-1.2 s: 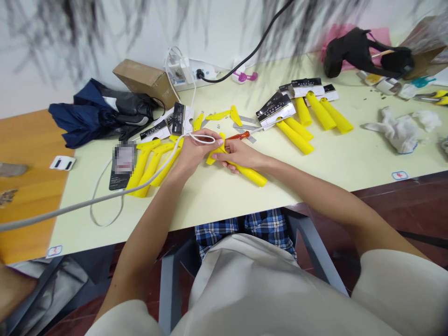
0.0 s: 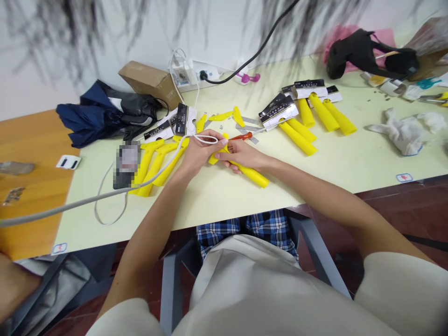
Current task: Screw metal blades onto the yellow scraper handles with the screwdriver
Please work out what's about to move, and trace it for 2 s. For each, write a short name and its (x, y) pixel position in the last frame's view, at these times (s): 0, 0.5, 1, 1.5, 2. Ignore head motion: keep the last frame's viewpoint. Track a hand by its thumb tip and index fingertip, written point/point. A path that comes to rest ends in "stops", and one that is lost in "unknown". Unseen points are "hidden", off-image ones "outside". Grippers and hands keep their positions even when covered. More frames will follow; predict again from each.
metal blade: (250, 120) (250, 120) (250, 120) (239, 110) (226, 96)
left hand: (228, 142)/(221, 142) (228, 142)/(219, 138) (224, 132)/(221, 130) (252, 131)/(253, 129) (229, 100)/(221, 100)
right hand: (211, 158)/(225, 161) (211, 159)/(225, 163) (211, 155)/(225, 160) (214, 152)/(227, 156) (215, 150)/(226, 154)

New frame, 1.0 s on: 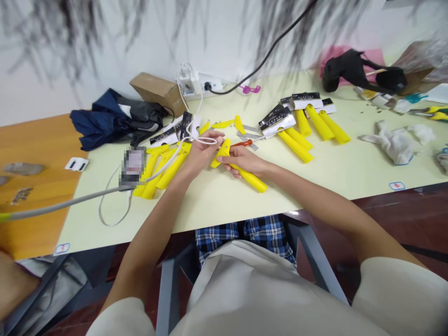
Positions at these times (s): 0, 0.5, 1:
metal blade: (251, 129) (240, 119) (228, 108)
left hand: (225, 139)/(223, 138) (252, 139)/(253, 137) (231, 111)/(223, 110)

